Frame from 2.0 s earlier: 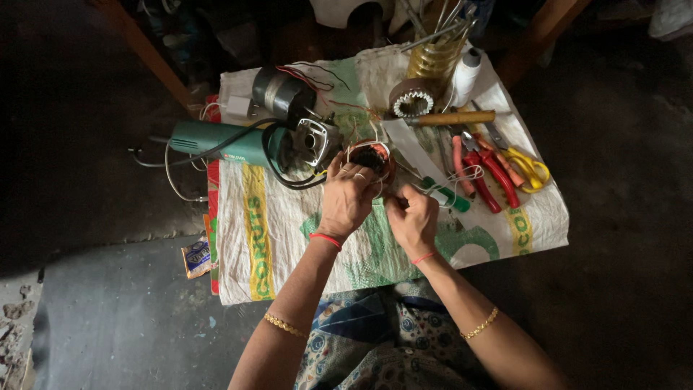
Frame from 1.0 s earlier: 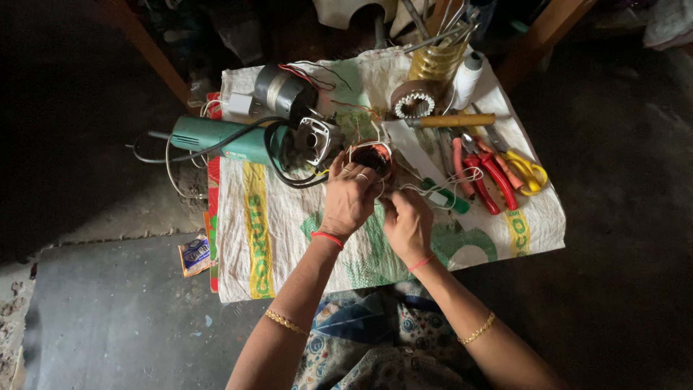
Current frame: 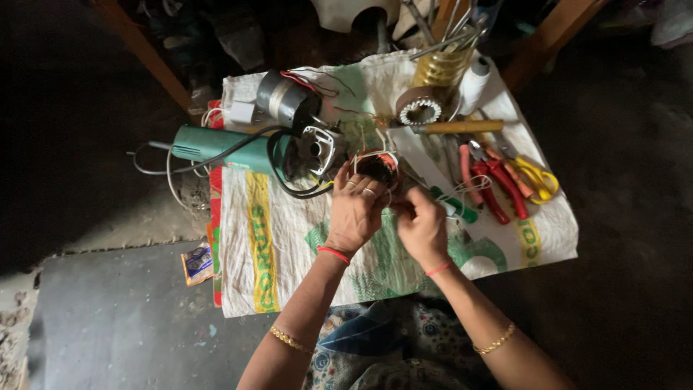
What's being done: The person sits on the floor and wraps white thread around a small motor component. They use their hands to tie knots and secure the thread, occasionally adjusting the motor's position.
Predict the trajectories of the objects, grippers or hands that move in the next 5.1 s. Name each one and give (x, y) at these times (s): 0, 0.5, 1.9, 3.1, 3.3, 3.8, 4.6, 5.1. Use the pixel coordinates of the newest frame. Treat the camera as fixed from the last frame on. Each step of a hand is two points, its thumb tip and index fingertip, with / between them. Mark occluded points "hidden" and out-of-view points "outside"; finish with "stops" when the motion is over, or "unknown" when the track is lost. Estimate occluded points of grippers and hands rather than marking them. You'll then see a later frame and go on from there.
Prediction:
left hand: (386, 194)/(383, 192) (386, 195)/(381, 194) (388, 193)/(384, 190) (388, 196)/(384, 190) (388, 195)/(383, 192) (389, 194)/(384, 192) (388, 193)/(381, 191) (385, 182)/(380, 174)

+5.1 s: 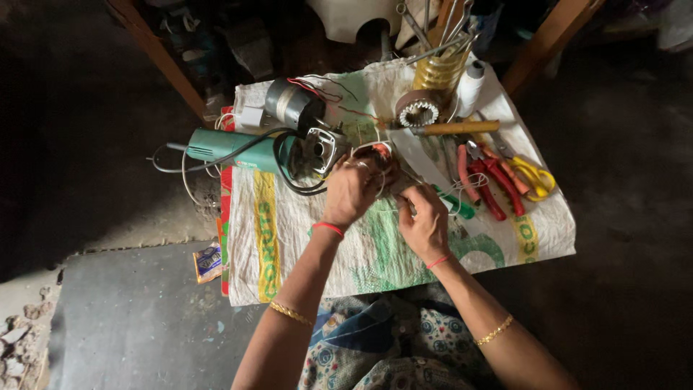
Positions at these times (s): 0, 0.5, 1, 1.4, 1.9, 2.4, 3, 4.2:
length of white thread: (383, 191) (378, 185) (379, 182) (379, 182) (379, 181) stops
left hand: (382, 178)/(377, 172) (377, 169)/(371, 161) (375, 168)/(368, 158) (378, 167)/(369, 160) (375, 168)/(368, 159) (376, 167)/(370, 162) (379, 160)/(374, 149) (376, 160)/(371, 149)
right hand: (403, 199)/(404, 194) (400, 189)/(405, 197) (403, 181)/(407, 190) (399, 181)/(404, 190) (398, 179)/(400, 183) (399, 182)/(402, 186) (400, 172)/(402, 161) (393, 186)/(386, 176)

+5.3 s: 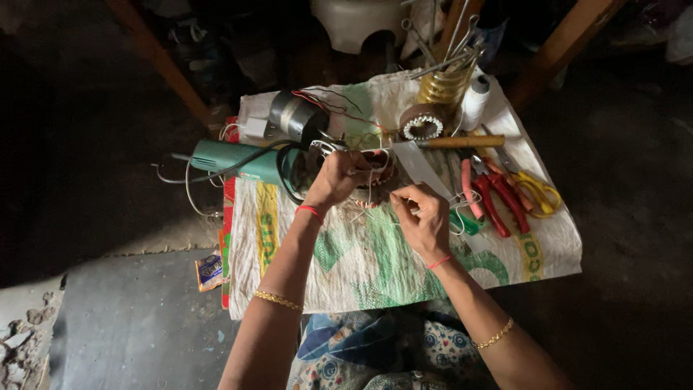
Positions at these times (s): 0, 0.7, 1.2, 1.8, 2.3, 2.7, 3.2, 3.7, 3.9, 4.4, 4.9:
length of white thread: (372, 191) (371, 191) (370, 193) (381, 204) (385, 207) (382, 206) (381, 206) (381, 206) stops
left hand: (372, 176)/(367, 172) (370, 179)/(365, 170) (370, 182)/(367, 173) (376, 204)/(375, 197) (375, 203)/(375, 197) (376, 205)/(375, 199) (375, 204)/(375, 199) (376, 205)/(374, 198) (376, 205)/(376, 200) (377, 204)/(375, 199) (376, 203)/(372, 194)
right hand: (391, 195)/(391, 195) (386, 194)/(387, 194) (386, 195)/(386, 193) (397, 223)/(391, 214) (386, 224)/(388, 212) (394, 221)/(389, 212) (399, 230)/(385, 209) (398, 211)/(393, 206) (401, 202)/(393, 180) (395, 208)/(380, 190) (387, 213)/(380, 199)

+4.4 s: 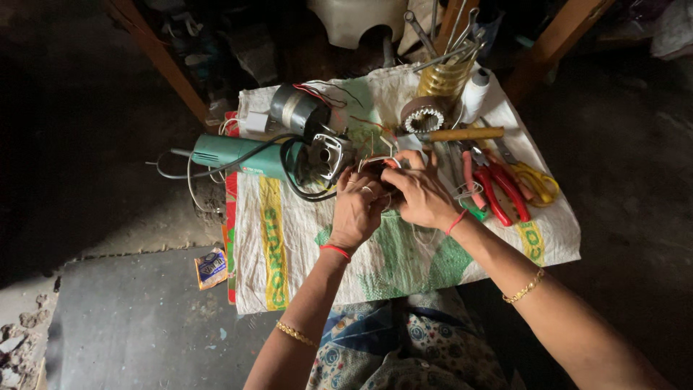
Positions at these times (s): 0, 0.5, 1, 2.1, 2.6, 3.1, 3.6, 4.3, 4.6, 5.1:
length of white thread: (389, 198) (387, 195) (403, 208) (501, 158) (403, 185) (488, 148) (406, 183) (407, 180) (404, 179) (466, 177)
right hand: (404, 201)/(389, 184) (395, 207)/(388, 193) (388, 177)/(383, 171) (634, 83)/(636, 66) (408, 187)/(414, 181) (563, 120)/(561, 116) (409, 187)/(410, 178) (420, 181)/(423, 166) (413, 176)/(416, 174) (506, 150)/(507, 141)

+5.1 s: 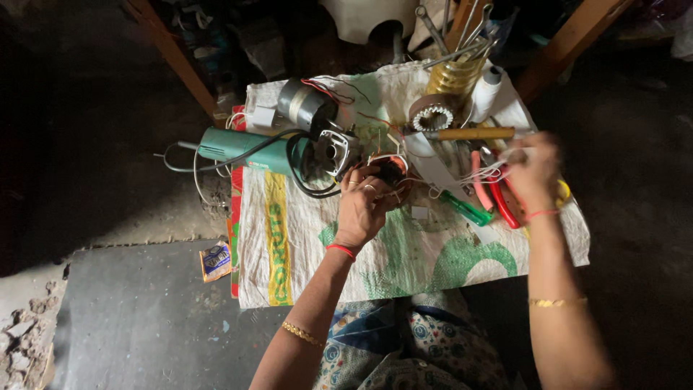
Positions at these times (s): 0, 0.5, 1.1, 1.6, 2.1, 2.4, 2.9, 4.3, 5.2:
copper-wound motor stator: (387, 174) (385, 173) (384, 177) (382, 182) (381, 183) (383, 181) (383, 181) (384, 192) (383, 183)
length of white thread: (471, 177) (415, 183) (390, 159) (373, 159) (377, 155) (376, 155) (381, 156) (364, 160) (364, 156)
left hand: (394, 199)/(389, 192) (393, 197)/(388, 190) (391, 201)/(387, 191) (392, 202)/(388, 194) (394, 198)/(391, 186) (403, 199)/(390, 176) (394, 204)/(386, 199) (396, 205)/(386, 205) (402, 215)/(387, 198)
right hand: (513, 151)/(514, 141) (411, 190)/(421, 170) (383, 155)/(383, 170) (363, 152)/(382, 166) (370, 147)/(385, 162) (368, 147)/(379, 163) (372, 156)/(382, 172) (351, 152)/(363, 162) (353, 152)/(366, 162)

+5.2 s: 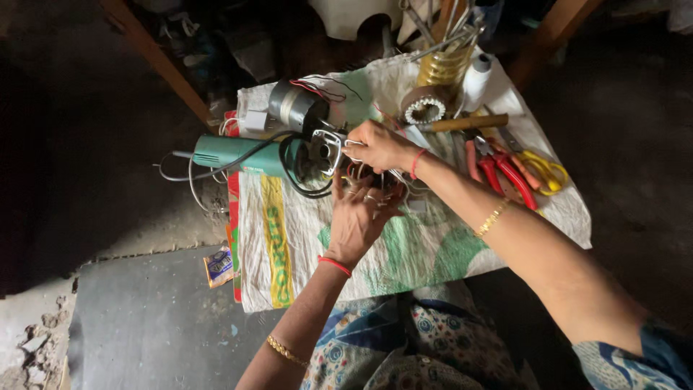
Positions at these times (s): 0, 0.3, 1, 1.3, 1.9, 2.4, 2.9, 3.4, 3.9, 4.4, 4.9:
length of white thread: (355, 154) (353, 155) (351, 159) (353, 158) (360, 155) (382, 207) (412, 229) (421, 250) (399, 215) (392, 220) (390, 207)
left hand: (397, 211)/(380, 194) (376, 206)/(379, 190) (376, 209)/(382, 200) (377, 209)/(383, 200) (381, 205)/(386, 202) (385, 201)/(384, 192) (381, 198)/(382, 196) stops
right hand: (343, 151)/(358, 160) (343, 151)/(360, 161) (339, 158)/(366, 160) (339, 155)/(366, 157) (349, 156)/(369, 166) (383, 210)/(388, 206) (409, 228)/(399, 233) (419, 256)/(424, 260) (401, 219)/(400, 203) (398, 225)/(396, 200) (397, 204)/(394, 204)

